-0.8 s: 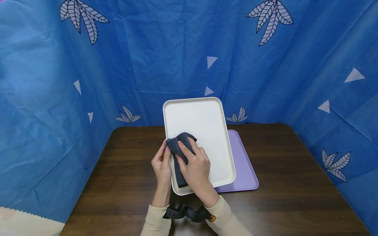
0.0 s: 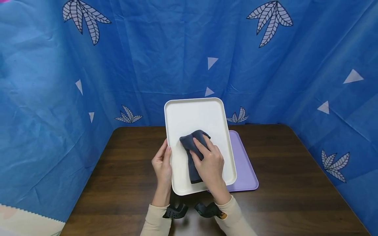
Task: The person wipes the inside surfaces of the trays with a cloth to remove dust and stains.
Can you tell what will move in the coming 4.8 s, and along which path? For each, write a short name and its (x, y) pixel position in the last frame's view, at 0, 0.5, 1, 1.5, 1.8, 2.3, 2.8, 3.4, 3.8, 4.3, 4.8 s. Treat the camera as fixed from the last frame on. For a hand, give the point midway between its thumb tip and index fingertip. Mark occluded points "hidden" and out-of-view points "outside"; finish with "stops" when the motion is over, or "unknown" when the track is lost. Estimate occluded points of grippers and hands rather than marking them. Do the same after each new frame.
right hand: (191, 146) (208, 142) (214, 142) (210, 145) (201, 148) (187, 153) (180, 157) (182, 157) (192, 155) (207, 151) (214, 150)

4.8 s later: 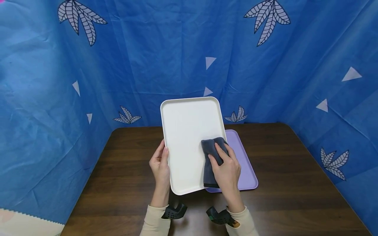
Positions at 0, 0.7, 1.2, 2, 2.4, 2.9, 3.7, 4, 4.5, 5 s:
right hand: (212, 150) (204, 154) (189, 160) (179, 168) (186, 167) (202, 162) (214, 160) (208, 162) (193, 167) (183, 172)

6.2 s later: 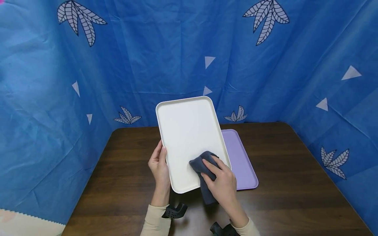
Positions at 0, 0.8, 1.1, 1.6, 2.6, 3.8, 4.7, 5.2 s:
white rectangular tray: (194, 144) (192, 143) (193, 144) (193, 144) (193, 144) (193, 144) (169, 155) (170, 160)
left hand: (162, 144) (161, 144) (162, 144) (162, 144) (162, 144) (161, 144) (139, 151) (143, 154)
right hand: (202, 169) (211, 164) (204, 167) (186, 173) (182, 188) (224, 170) (276, 148) (278, 152)

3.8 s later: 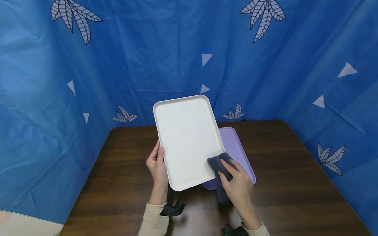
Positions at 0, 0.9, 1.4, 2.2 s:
white rectangular tray: (190, 142) (167, 154) (168, 158) (168, 160)
left hand: (158, 142) (136, 150) (140, 153) (144, 156)
right hand: (221, 167) (273, 145) (275, 149) (271, 151)

